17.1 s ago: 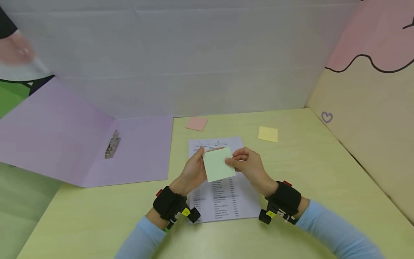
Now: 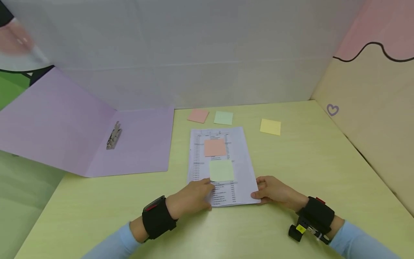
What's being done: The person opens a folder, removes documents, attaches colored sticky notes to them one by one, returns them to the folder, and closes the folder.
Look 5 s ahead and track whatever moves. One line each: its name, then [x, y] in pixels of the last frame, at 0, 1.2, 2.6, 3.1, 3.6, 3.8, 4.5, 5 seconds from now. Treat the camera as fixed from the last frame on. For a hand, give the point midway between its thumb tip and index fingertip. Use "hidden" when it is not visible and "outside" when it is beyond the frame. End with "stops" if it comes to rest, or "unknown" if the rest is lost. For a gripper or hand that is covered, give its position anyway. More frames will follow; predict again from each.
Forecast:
left hand: [206, 199] [211, 195] [110, 152] unknown
right hand: [243, 190] [245, 188] [246, 190] [247, 191] [247, 190] [248, 190] [270, 130] [264, 127]

